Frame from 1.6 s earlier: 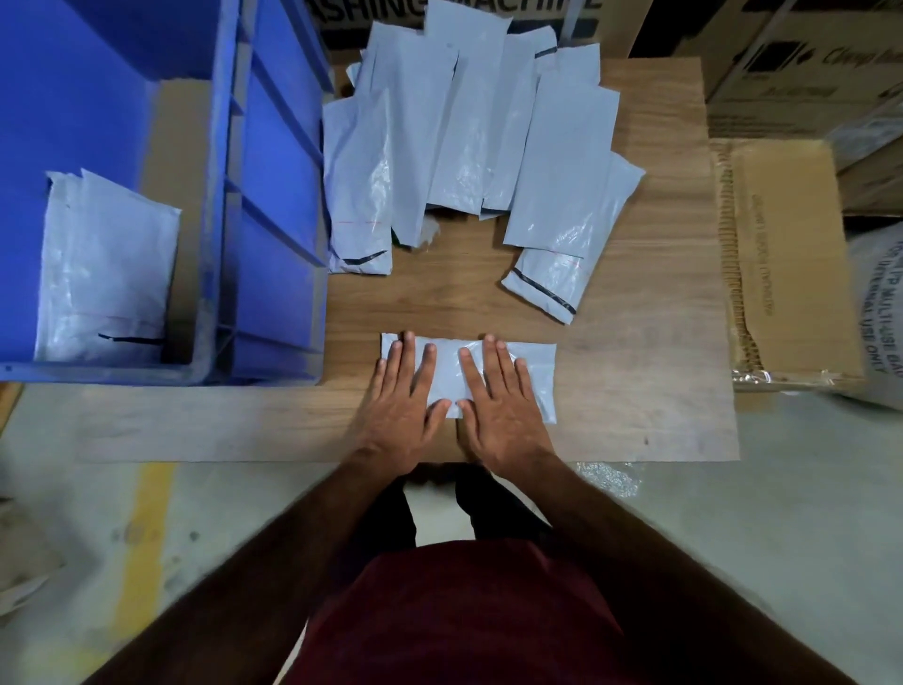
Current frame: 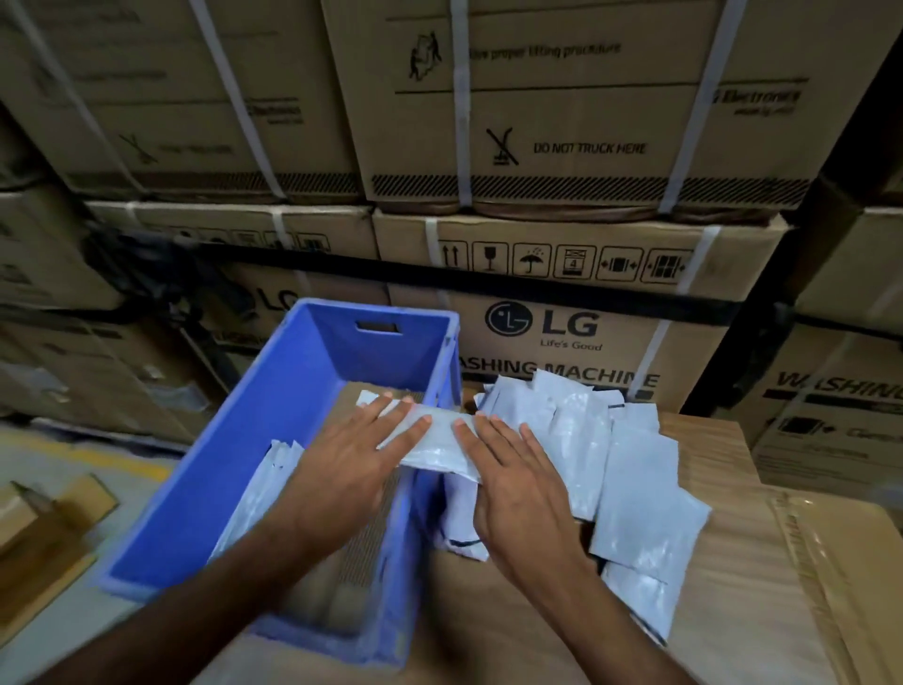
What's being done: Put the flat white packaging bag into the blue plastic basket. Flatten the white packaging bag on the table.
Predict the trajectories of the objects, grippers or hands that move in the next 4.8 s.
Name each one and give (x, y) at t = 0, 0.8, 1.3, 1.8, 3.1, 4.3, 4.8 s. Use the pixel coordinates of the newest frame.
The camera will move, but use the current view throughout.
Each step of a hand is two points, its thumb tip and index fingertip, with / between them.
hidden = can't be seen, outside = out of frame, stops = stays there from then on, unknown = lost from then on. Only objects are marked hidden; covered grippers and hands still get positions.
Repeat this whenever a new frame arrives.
white packaging bag: (427, 435) (293, 500) (291, 527) (281, 522) (285, 529) stops
white packaging bag: (461, 501) (461, 501) (461, 501) (461, 501) (461, 501) (487, 458) (568, 667)
left hand: (366, 461)/(412, 423) (293, 457)/(298, 469) (307, 487)/(322, 496) (282, 501)/(318, 494) (479, 486)/(478, 449) (484, 547)/(473, 506) outside/(537, 652)
right hand: (493, 481)/(464, 428) (253, 552)/(307, 500) unknown

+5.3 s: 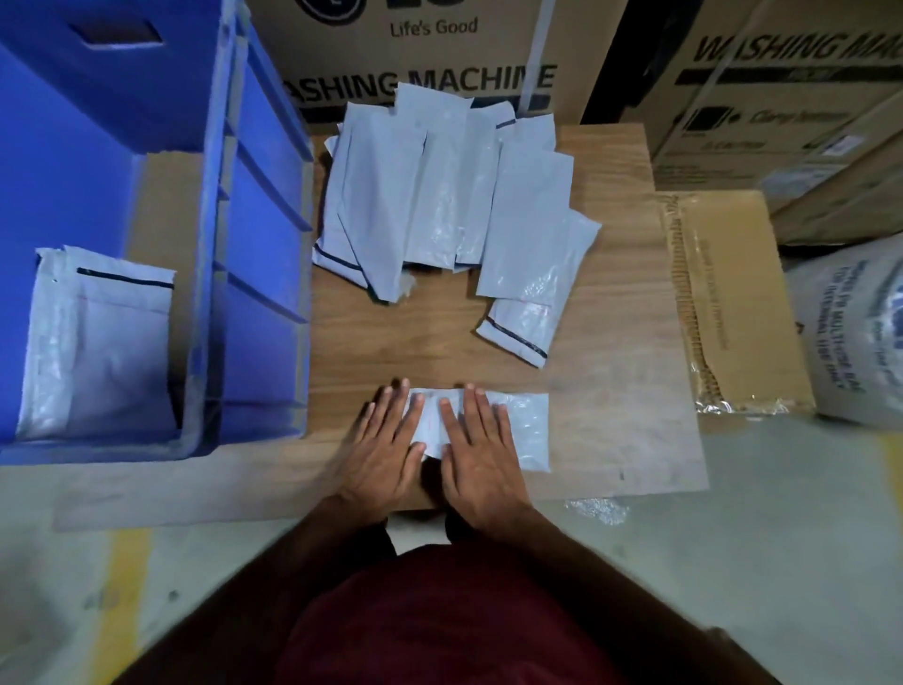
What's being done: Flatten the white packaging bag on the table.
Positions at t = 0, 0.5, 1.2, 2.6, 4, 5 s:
left hand: (416, 445)/(411, 400) (424, 444)/(412, 398) (444, 443)/(436, 395) (472, 440)/(463, 394) (428, 444)/(450, 395) (428, 435)/(419, 387)
right hand: (448, 452)/(448, 402) (444, 443)/(448, 398) (475, 441)/(483, 394) (506, 435)/(518, 390) (517, 462)/(499, 400) (469, 440)/(466, 390)

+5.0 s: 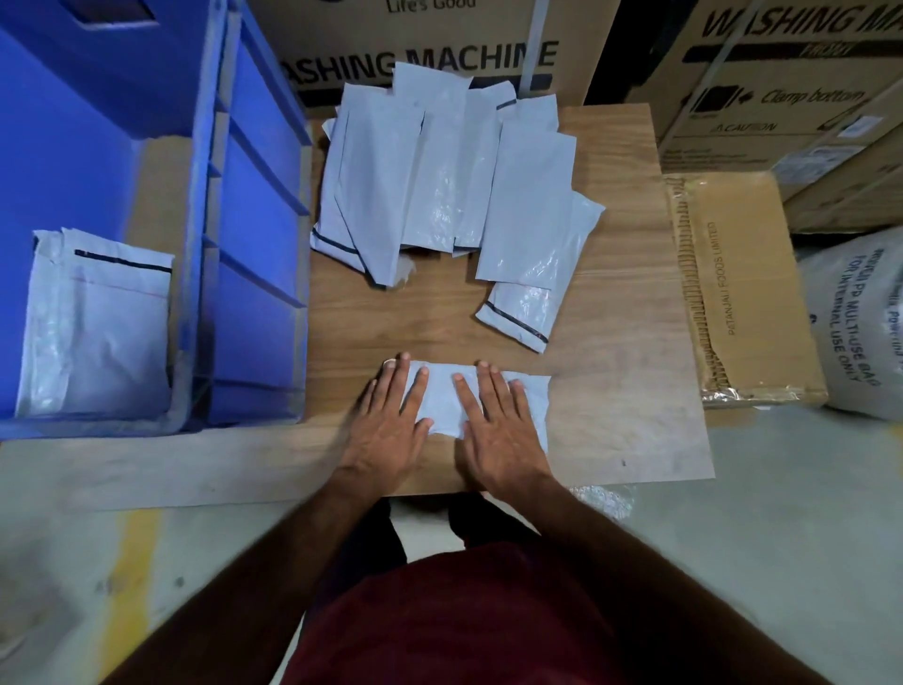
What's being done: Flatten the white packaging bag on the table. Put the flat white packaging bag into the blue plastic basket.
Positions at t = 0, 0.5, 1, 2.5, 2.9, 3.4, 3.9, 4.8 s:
white packaging bag: (463, 404) (463, 402) (462, 403) (465, 406) (465, 393) (454, 270) (155, 155) (118, 310)
left hand: (426, 420)/(418, 372) (460, 427)/(456, 377) (487, 425)/(486, 375) (429, 439)/(422, 380) (408, 426)/(432, 373) (362, 310)/(413, 233) (23, 200)/(93, 108) (91, 255)/(135, 262)
right hand: (468, 425)/(464, 374) (498, 424)/(495, 378) (520, 419)/(528, 373) (462, 445)/(470, 382) (504, 425)/(483, 373) (521, 312)/(489, 237) (231, 218)/(174, 110) (89, 348)/(125, 290)

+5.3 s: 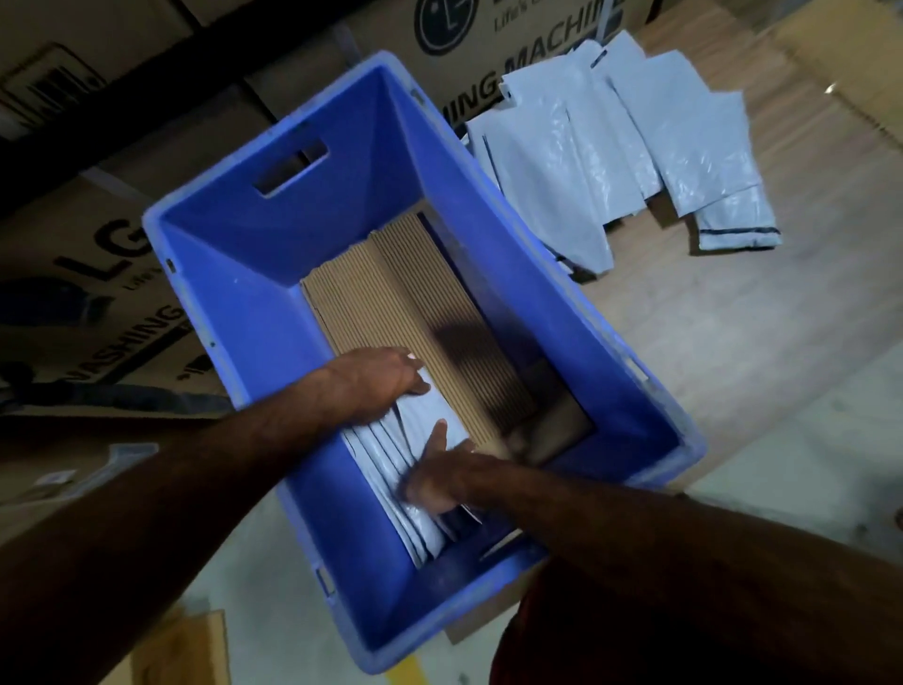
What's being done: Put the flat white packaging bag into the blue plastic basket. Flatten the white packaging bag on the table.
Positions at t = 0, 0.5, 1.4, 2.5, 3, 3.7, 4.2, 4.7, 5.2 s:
white packaging bag: (547, 184) (547, 184) (547, 184) (551, 168) (732, 234) (763, 298) (745, 321) (735, 322) (730, 326)
left hand: (394, 395)/(431, 375) (404, 426)/(422, 388) (499, 271)/(456, 223) (591, 235)/(538, 213) (723, 306)/(705, 250) (739, 343)/(739, 296) (742, 390)/(702, 335) (755, 352)/(709, 321) (772, 341)/(733, 302)

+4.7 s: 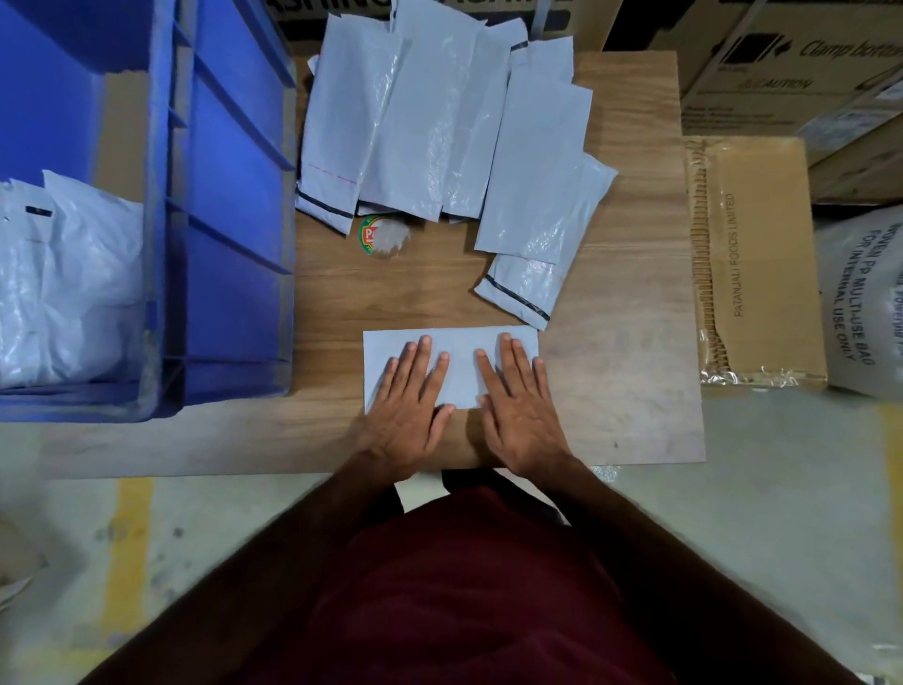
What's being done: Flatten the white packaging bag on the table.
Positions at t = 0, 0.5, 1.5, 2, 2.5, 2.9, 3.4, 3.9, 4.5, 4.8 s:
left hand: (446, 403)/(436, 356) (472, 404)/(467, 353) (421, 398)/(399, 353) (424, 401)/(431, 365) (377, 408)/(431, 339) (387, 378)/(421, 314) (418, 405)/(416, 358) (461, 412)/(465, 360) (434, 414)/(412, 360) (427, 411)/(434, 369)
right hand: (487, 397)/(488, 349) (514, 397)/(518, 351) (457, 397)/(456, 352) (475, 419)/(479, 361) (508, 391)/(480, 324) (498, 385)/(474, 321) (455, 399)/(457, 350) (499, 399)/(502, 349) (465, 403)/(466, 354) (461, 423)/(473, 362)

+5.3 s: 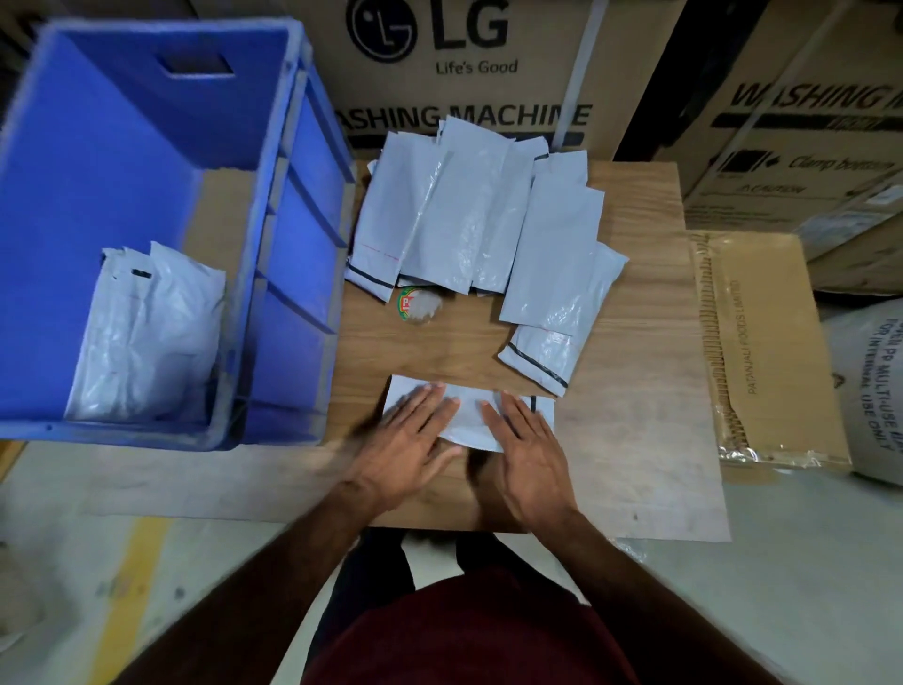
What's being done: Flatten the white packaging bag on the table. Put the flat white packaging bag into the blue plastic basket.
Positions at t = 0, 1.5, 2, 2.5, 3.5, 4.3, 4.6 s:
white packaging bag: (470, 414) (179, 283) (191, 329) (181, 323) stops
white packaging bag: (553, 257) hidden hidden hidden hidden (555, 244) (545, 274)
left hand: (452, 446)/(449, 406) (141, 250)/(177, 251) (167, 305)/(218, 299) (164, 305)/(209, 290) (387, 288)/(392, 232) (556, 314)/(536, 283) (504, 325)/(512, 291)
right hand: (508, 453)/(489, 404) (139, 358)/(188, 297) unknown

